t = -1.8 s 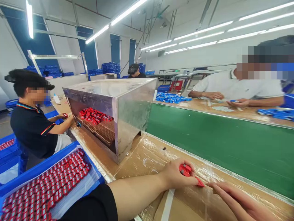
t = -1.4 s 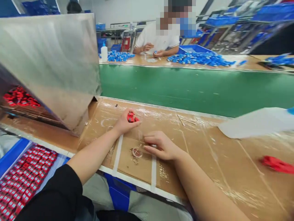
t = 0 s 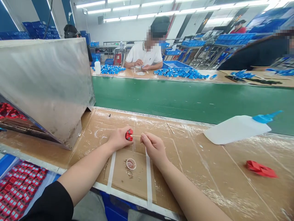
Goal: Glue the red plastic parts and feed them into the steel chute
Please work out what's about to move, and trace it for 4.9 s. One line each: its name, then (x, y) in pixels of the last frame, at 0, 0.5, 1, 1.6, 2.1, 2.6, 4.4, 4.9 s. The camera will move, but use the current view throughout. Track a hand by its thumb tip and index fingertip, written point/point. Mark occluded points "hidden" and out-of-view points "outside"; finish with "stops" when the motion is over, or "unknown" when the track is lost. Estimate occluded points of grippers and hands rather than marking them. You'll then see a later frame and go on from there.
red plastic toy car body: (130, 135) (130, 134) (129, 134) (121, 124) (119, 122) (121, 124) (132, 133) (133, 133)
small red plastic piece: hidden hidden hidden (130, 128) (130, 129) (131, 135) hidden hidden
left hand: (131, 140)/(132, 134) (133, 140)/(132, 134) (132, 140)/(132, 133) (127, 128)/(123, 125) (127, 125)/(122, 122) (129, 127)/(124, 122) (138, 138)/(136, 126) (138, 140)/(135, 135)
right hand: (142, 133)/(143, 144) (139, 134)/(138, 143) (139, 133)/(140, 143) (137, 153)/(151, 159) (132, 131)/(129, 127) (130, 136)/(127, 133) (136, 136)/(136, 123) unknown

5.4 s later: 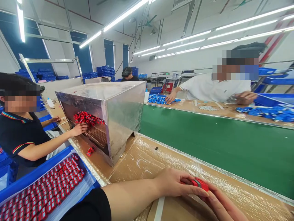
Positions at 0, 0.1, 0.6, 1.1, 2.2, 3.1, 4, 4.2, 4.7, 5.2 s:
red plastic toy car body: (198, 184) (199, 187) (184, 177) (198, 182) (175, 173) (181, 170) (193, 186) stops
thin wooden glue stick: hidden hidden hidden hidden hidden hidden (217, 200) (212, 194) stops
left hand: (208, 194)/(205, 189) (211, 198)/(207, 195) (184, 163)/(196, 177) (209, 191)/(206, 187) (179, 161)/(178, 169) (183, 160)/(182, 170) (203, 202)/(204, 185) (202, 204)/(206, 188) (202, 205)/(206, 189) (205, 205)/(205, 187)
right hand: (204, 191)/(196, 178) (206, 191)/(197, 179) (215, 188)/(192, 175) (200, 194)/(198, 174) outside unknown

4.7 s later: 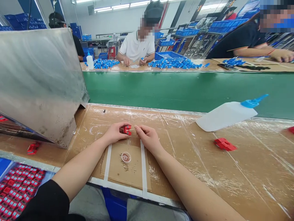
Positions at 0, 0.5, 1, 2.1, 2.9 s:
thin wooden glue stick: (132, 129) (133, 129) (130, 152) (131, 129) hidden
right hand: (135, 126)/(141, 135) (137, 127)/(144, 137) (129, 149)/(144, 153) (134, 127)/(143, 136) (127, 152)/(134, 156)

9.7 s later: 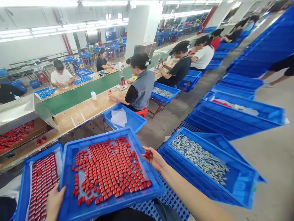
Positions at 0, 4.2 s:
blue tray of red parts: (110, 172) (125, 118)
small bunch of red pieces: (148, 155) (136, 176)
left hand: (65, 185)/(65, 184) (137, 181)/(142, 176)

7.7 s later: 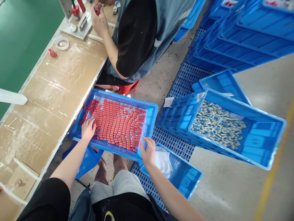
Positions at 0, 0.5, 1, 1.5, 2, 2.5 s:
handful of red plastic parts: (107, 128) (111, 129) (109, 121) (95, 126) (20, 152) (7, 160)
left hand: (94, 123)/(92, 117) (105, 121)/(99, 119) (108, 120)/(107, 121) (91, 125)/(93, 123) (10, 157)/(12, 154) (12, 160)/(3, 159)
right hand: (140, 140)/(143, 136) (119, 126)/(124, 123) unknown

